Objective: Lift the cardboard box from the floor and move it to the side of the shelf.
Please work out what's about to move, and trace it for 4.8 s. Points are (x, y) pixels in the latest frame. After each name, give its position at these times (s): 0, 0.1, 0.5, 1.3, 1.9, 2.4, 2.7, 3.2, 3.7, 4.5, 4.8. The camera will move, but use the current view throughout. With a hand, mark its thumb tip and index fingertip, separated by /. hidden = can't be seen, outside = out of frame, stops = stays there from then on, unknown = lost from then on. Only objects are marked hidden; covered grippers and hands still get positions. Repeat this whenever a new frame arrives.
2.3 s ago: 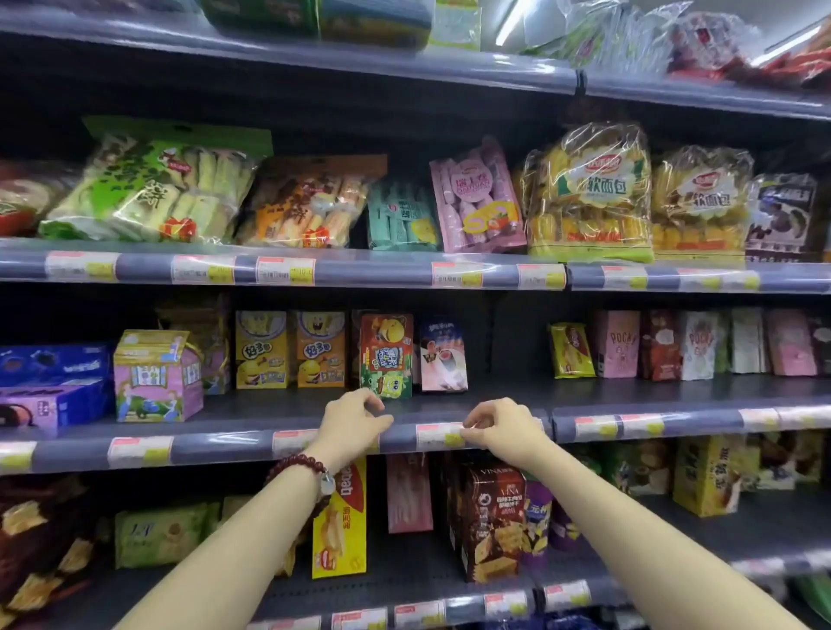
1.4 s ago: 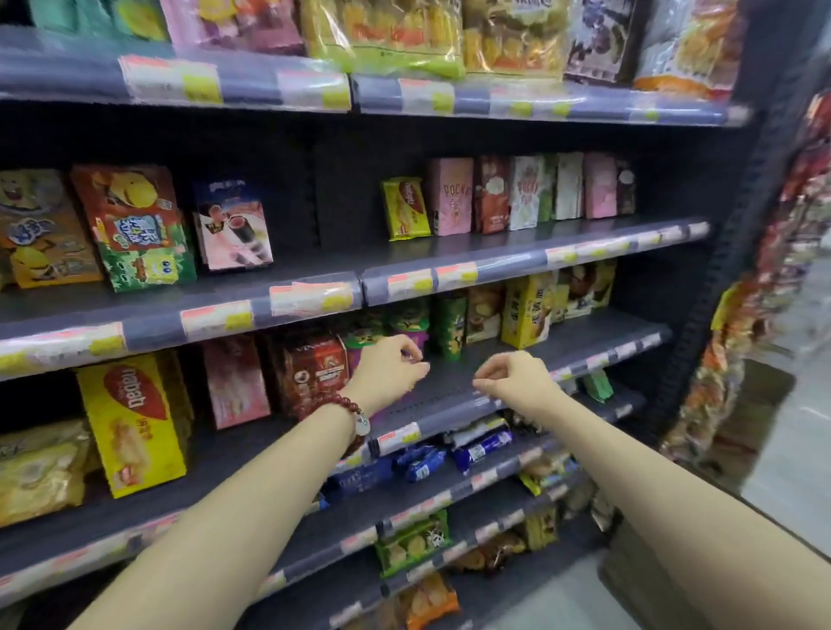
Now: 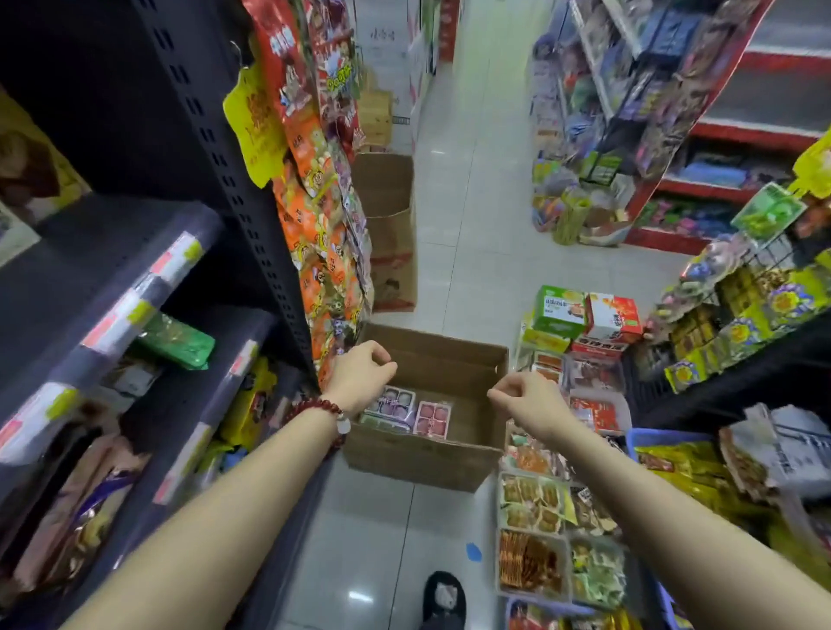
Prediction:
open cardboard box: (426, 408) (426, 408) (426, 408) (430, 402) (438, 433) (421, 475) (407, 531) (345, 626) outside outside outside
left hand: (393, 358)/(390, 360) (400, 341)/(397, 342) (397, 327)/(390, 325) (360, 375)/(338, 363) (343, 412)/(331, 413) (302, 491)/(289, 495) (253, 598)/(244, 602) outside outside outside outside
right hand: (489, 391)/(490, 399) (494, 366)/(494, 376) (495, 353)/(497, 357) (491, 399)/(515, 386) (515, 415)/(521, 416) (515, 443)/(521, 443) (504, 480)/(510, 477) (486, 611)/(494, 592) outside outside outside

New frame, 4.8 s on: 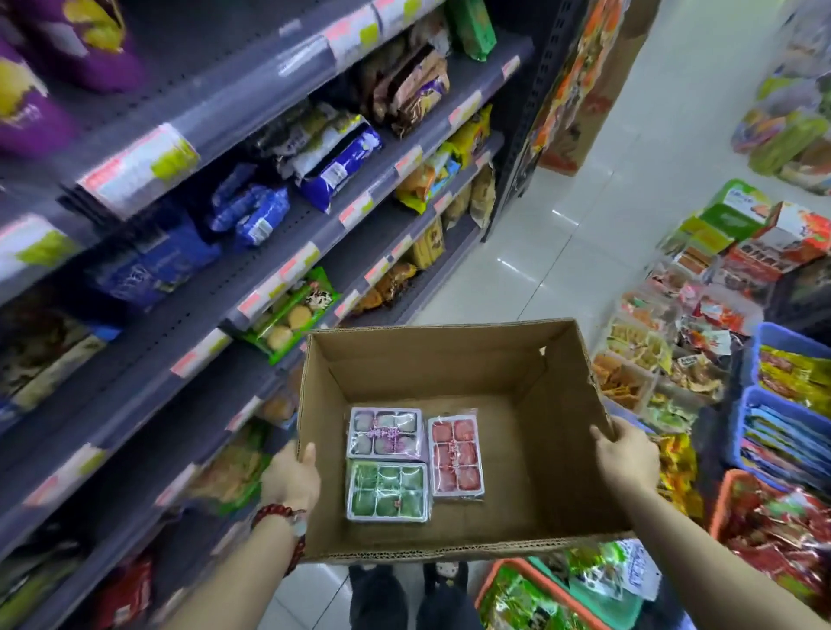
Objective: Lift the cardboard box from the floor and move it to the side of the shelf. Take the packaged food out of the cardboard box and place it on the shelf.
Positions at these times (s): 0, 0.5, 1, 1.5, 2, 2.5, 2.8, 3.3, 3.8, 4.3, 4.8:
open cardboard box: (454, 442) (442, 450) (481, 424) (481, 426) (452, 409) stops
purple mochi tray: (386, 434) (386, 434) (386, 434) (386, 434) (386, 434) (386, 434) (437, 385) (432, 388) (436, 383) (455, 376) (514, 327)
red mochi tray: (456, 455) (456, 455) (456, 455) (456, 455) (456, 455) (456, 455) (467, 406) (463, 407) (461, 407) (480, 397) (551, 341)
left hand: (306, 442)/(301, 445) (318, 449)/(312, 452) (369, 403)/(358, 403) (380, 395)/(367, 393) (433, 365)/(427, 352) (441, 394)/(431, 380) (431, 394)/(423, 375) (428, 400)/(421, 383) (430, 386)/(420, 382) (440, 382)/(437, 377) (466, 342)/(468, 346)
right hand: (595, 424)/(598, 420) (538, 435)/(544, 432) (565, 425)/(572, 426) (558, 443)/(573, 441) (523, 408)/(536, 398) (477, 414)/(493, 414) (465, 415)/(476, 414) (466, 419)/(470, 419) (456, 415)/(467, 409) (482, 397)/(487, 395) (547, 349)/(542, 345)

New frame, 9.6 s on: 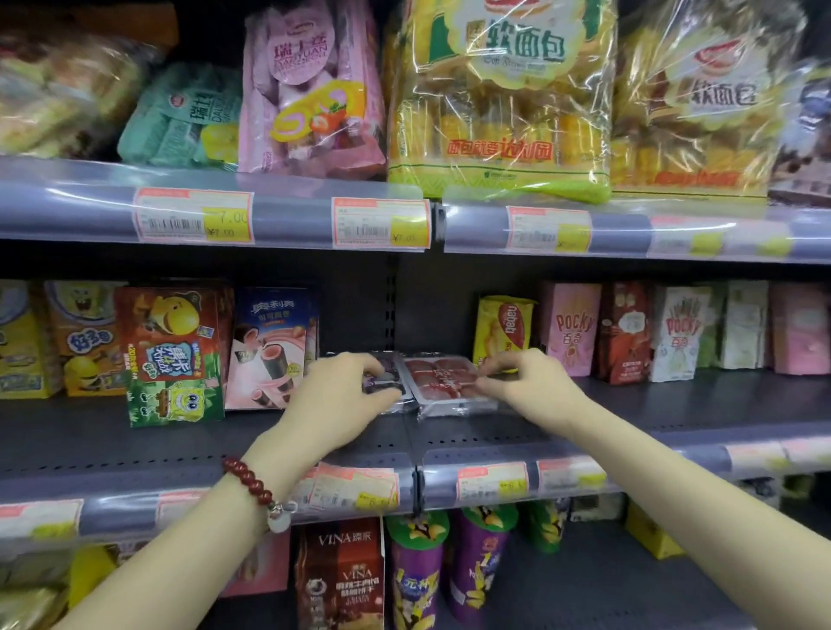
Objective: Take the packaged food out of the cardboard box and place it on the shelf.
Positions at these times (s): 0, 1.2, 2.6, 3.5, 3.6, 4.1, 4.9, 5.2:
purple mochi tray: (377, 381) hidden hidden hidden hidden hidden hidden (360, 399)
red mochi tray: (448, 382) hidden hidden hidden hidden hidden (467, 404) (467, 404)
left hand: (400, 385)/(387, 363) outside outside outside outside outside outside (556, 617)/(562, 593)
right hand: (475, 374)/(476, 369) outside outside outside outside outside outside outside

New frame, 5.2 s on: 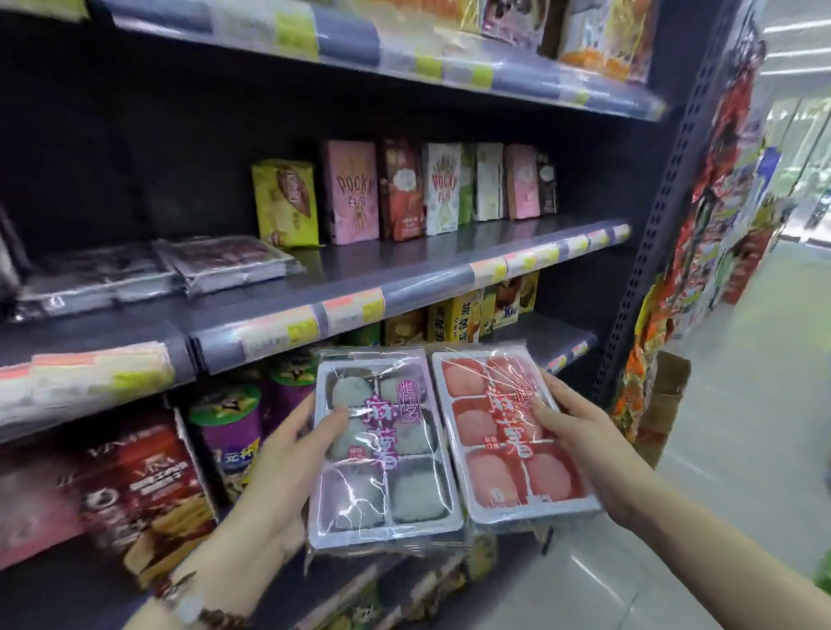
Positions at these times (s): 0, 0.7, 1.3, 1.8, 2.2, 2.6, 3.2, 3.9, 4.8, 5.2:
purple mochi tray: (383, 448) (146, 369) (82, 260) (95, 260) (65, 247) (78, 247) (86, 237) (77, 247) stops
red mochi tray: (512, 433) (357, 285) (263, 240) (252, 246) (218, 227) (215, 232) (200, 223) (212, 232) stops
left hand: (350, 413)/(355, 397) (120, 314)/(108, 305) (10, 231)/(17, 226) (69, 250)/(52, 240) (137, 300)/(126, 222) (122, 279)/(125, 235) (138, 257)/(115, 232) (256, 255)/(253, 246) (493, 617)/(488, 607) outside
right hand: (526, 400)/(514, 364) (372, 250)/(347, 226) (266, 214)/(279, 221) (252, 218)/(267, 222) (249, 275)/(220, 224) (228, 253)/(216, 235) (195, 245)/(202, 233) (292, 253)/(291, 250) outside outside

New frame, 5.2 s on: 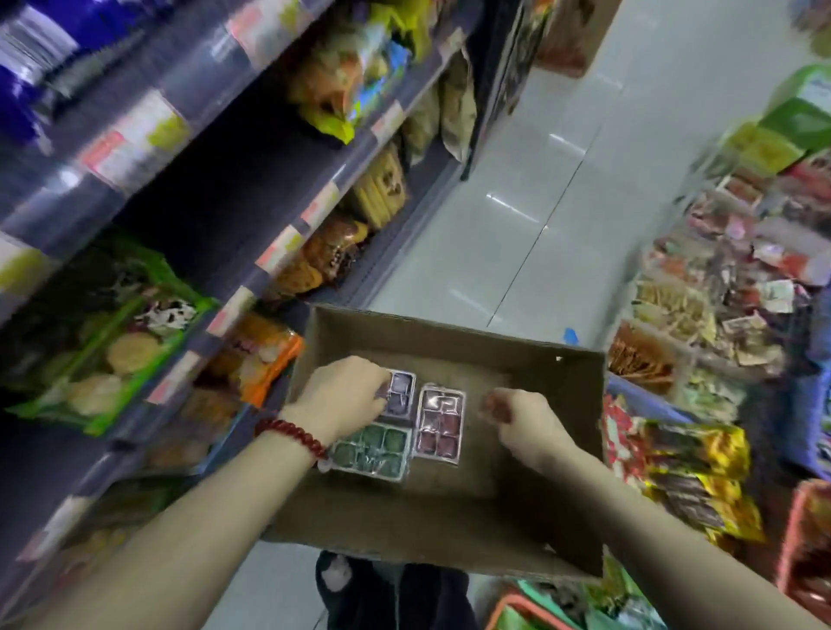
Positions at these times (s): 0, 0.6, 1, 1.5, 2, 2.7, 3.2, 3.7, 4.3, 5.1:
red mochi tray: (440, 423) (440, 423) (439, 422) (442, 421) (476, 419) hidden hidden hidden hidden hidden
left hand: (383, 391)/(379, 393) (398, 387)/(400, 375) (385, 390)/(389, 365) (388, 396)/(387, 384) (378, 364)/(375, 382) unknown
right hand: (489, 418)/(479, 408) (456, 408)/(456, 412) (442, 418)/(456, 416) (450, 416)/(451, 416) (502, 396)/(491, 401) unknown

